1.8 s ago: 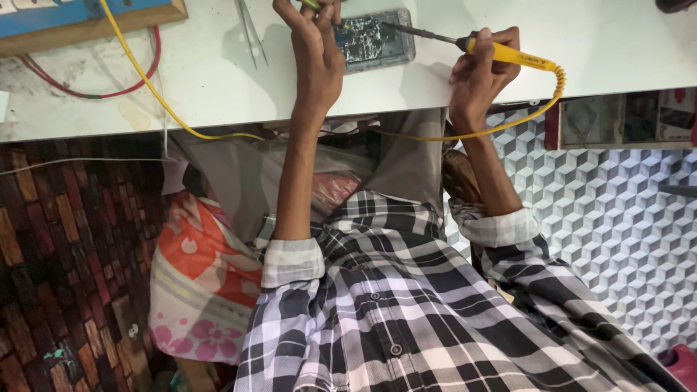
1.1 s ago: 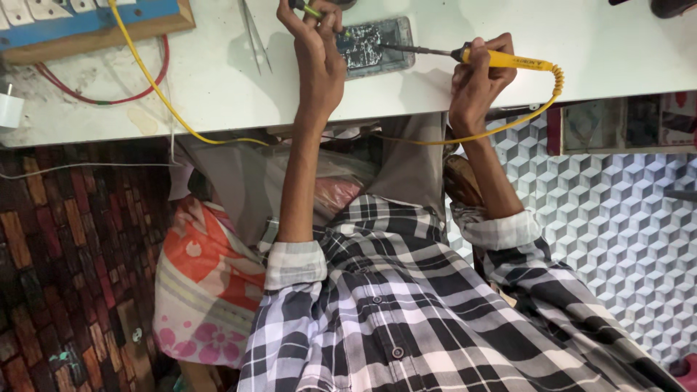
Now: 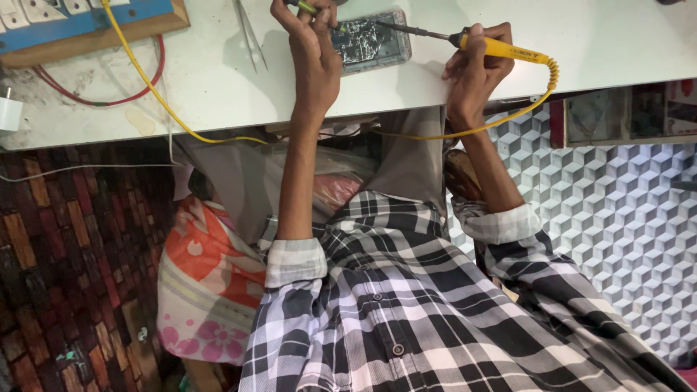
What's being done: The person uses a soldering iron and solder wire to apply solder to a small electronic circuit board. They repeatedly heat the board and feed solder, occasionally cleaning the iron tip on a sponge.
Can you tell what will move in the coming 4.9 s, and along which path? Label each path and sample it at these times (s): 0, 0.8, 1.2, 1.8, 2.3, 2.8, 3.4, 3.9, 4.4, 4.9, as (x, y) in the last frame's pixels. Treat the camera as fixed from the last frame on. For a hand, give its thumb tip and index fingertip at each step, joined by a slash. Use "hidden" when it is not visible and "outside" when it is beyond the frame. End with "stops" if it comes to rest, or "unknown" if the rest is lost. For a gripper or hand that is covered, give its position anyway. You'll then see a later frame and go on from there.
yellow soldering iron: (470, 42) (467, 47) (466, 45) (467, 47) (467, 45) (471, 46) (477, 31) outside outside outside
left hand: (322, 10)/outside (324, 10)/(311, 2) (321, 12)/outside (320, 10)/outside (326, 11)/outside (321, 14)/(315, 9) (326, 14)/outside (323, 7)/outside stops
right hand: (480, 28)/(475, 44) (474, 30)/(471, 46) (474, 28)/(471, 44) (474, 29)/(474, 47) (477, 31)/(470, 45) (483, 34)/(480, 43) (473, 28)/(472, 25) outside outside outside

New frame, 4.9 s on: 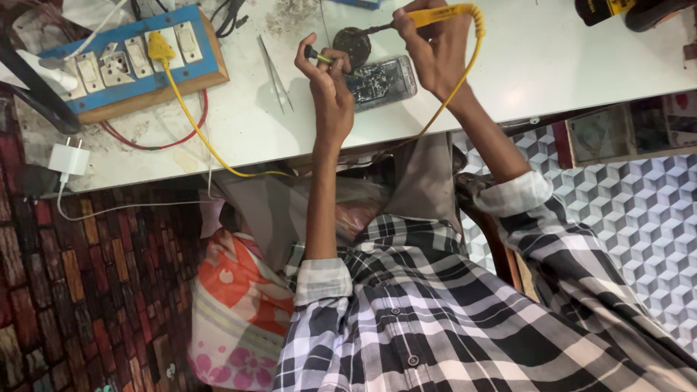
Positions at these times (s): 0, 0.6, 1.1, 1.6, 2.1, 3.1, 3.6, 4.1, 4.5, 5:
yellow soldering iron: (413, 19) (424, 38) (457, 28) (470, 68) (442, 85) (462, 85) (454, 87) (455, 81) stops
green and black precision screwdriver: (326, 60) (325, 59) (324, 61) (322, 74) (317, 63) (320, 71) (321, 76) (323, 81) (323, 82) (316, 79)
small round metal tin: (352, 46) (364, 41) (368, 34) stops
left hand: (336, 62)/(316, 36) (336, 62)/(317, 38) (334, 64)/(314, 39) (333, 72)/(306, 44) (326, 64)/(311, 52) (330, 75)/(310, 52) stops
right hand: (398, 16)/(402, 19) (408, 40)/(419, 43) (447, 28)/(450, 22) (494, 65)/(469, 58) (446, 89)/(442, 75) (484, 74)/(466, 79) (470, 74)/(459, 79) (470, 72)/(461, 79) (482, 76)/(465, 72) (456, 83)/(461, 64)

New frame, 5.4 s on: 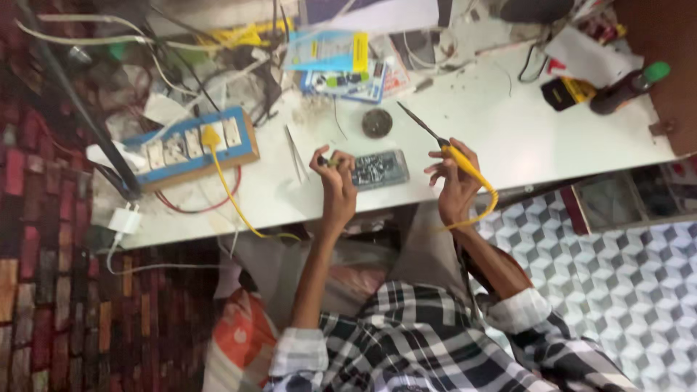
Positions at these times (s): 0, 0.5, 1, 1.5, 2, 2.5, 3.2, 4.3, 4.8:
yellow soldering iron: (451, 152) (450, 158) (446, 160) (449, 169) (451, 168) (450, 167) (454, 162) (447, 166) (447, 168)
right hand: (450, 157)/(454, 141) (459, 157)/(447, 151) (455, 161)/(449, 158) (465, 156)/(456, 165) (462, 158)/(456, 166) (462, 158)/(456, 166) (456, 168)/(455, 162) (448, 162)/(444, 163) (445, 161)/(442, 161)

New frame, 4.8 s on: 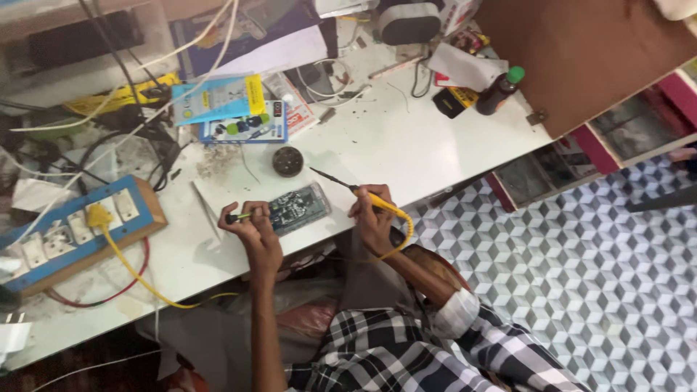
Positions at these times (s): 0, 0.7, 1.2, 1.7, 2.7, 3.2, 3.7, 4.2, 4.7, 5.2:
yellow soldering iron: (367, 196) (366, 188) (369, 186) (371, 187) (368, 179) (363, 180) (365, 185) (354, 207) (361, 210) (361, 227)
green and black precision screwdriver: (245, 216) (250, 213) (244, 222) (245, 218) (240, 218) (245, 208) (268, 170) hidden hidden hidden
small round metal tin: (288, 162) (288, 162) (288, 162) (288, 162) (288, 162) (288, 162) (287, 171) (293, 172) (298, 181) (288, 194)
left hand: (257, 210)/(240, 205) (260, 210)/(245, 205) (259, 211)/(246, 210) (254, 210)/(243, 208) (253, 212)/(242, 209) (268, 198)/(254, 188) (303, 185)/(268, 166) (304, 197)/(277, 167) (310, 203)/(278, 174) (299, 221)/(272, 193)
right hand: (364, 191)/(361, 190) (359, 194)/(365, 184) (370, 190)/(369, 183) (370, 188)/(370, 181) (365, 181)/(368, 172) (363, 176)/(362, 173) (363, 183)/(365, 178) (344, 208)/(351, 200) (351, 202)/(353, 201) (351, 222)/(359, 224)

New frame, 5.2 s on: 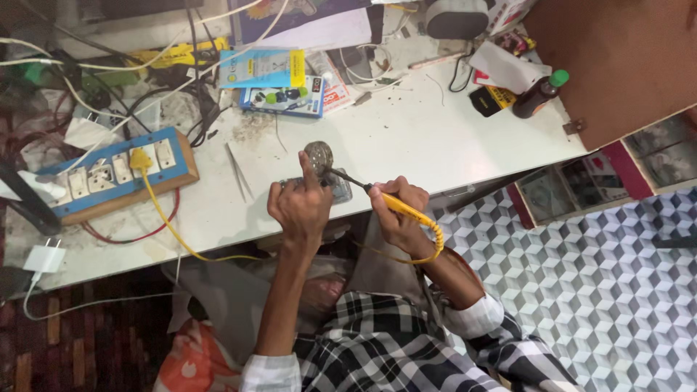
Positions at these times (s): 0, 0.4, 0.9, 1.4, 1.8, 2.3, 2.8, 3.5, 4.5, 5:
yellow soldering iron: (383, 197) (392, 183) (397, 194) (417, 153) (408, 164) (400, 175) (407, 175) (409, 180) (407, 177) (407, 164)
green and black precision screwdriver: hidden hidden hidden (317, 139) (277, 177) (278, 174) (297, 167) (282, 174) (293, 162) (295, 166)
small round metal tin: (317, 157) (327, 157) (330, 167) (329, 136) stops
left hand: (324, 186)/(302, 153) (339, 183)/(310, 156) (340, 187)/(311, 160) (345, 151)/(319, 146) (265, 156)/(260, 148) (284, 174)/(294, 175) (303, 165)/(313, 169) (287, 173)/(296, 166) (294, 162)/(307, 154) (298, 163)/(309, 157)
right hand: (375, 190)/(382, 195) (381, 181)/(386, 181) (383, 181)/(385, 188) (426, 147)/(419, 152) (417, 158)/(408, 159) (409, 174)/(401, 172) (415, 171)/(409, 171) (417, 170)/(414, 178) (413, 166)/(413, 177) (407, 165)/(409, 156)

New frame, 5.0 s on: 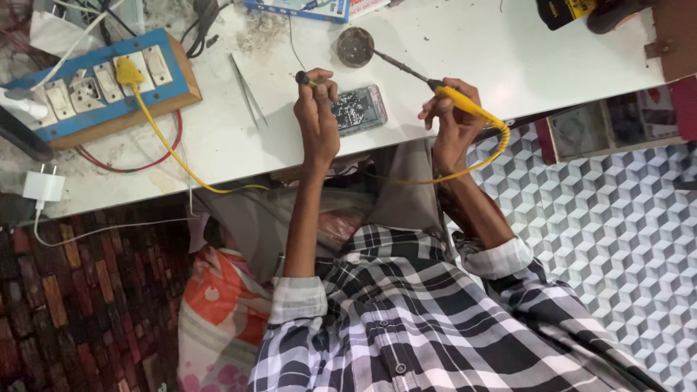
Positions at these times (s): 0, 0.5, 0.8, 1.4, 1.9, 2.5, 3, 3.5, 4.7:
yellow soldering iron: (445, 93) (440, 106) (442, 114) (442, 112) (437, 111) (437, 109) (434, 109) (440, 103) (434, 106)
right hand: (448, 94)/(448, 83) (450, 91)/(445, 101) (453, 96)/(447, 110) (453, 98)/(447, 113) (450, 95)/(443, 111) (449, 94)/(442, 110) (444, 95)/(437, 109) stops

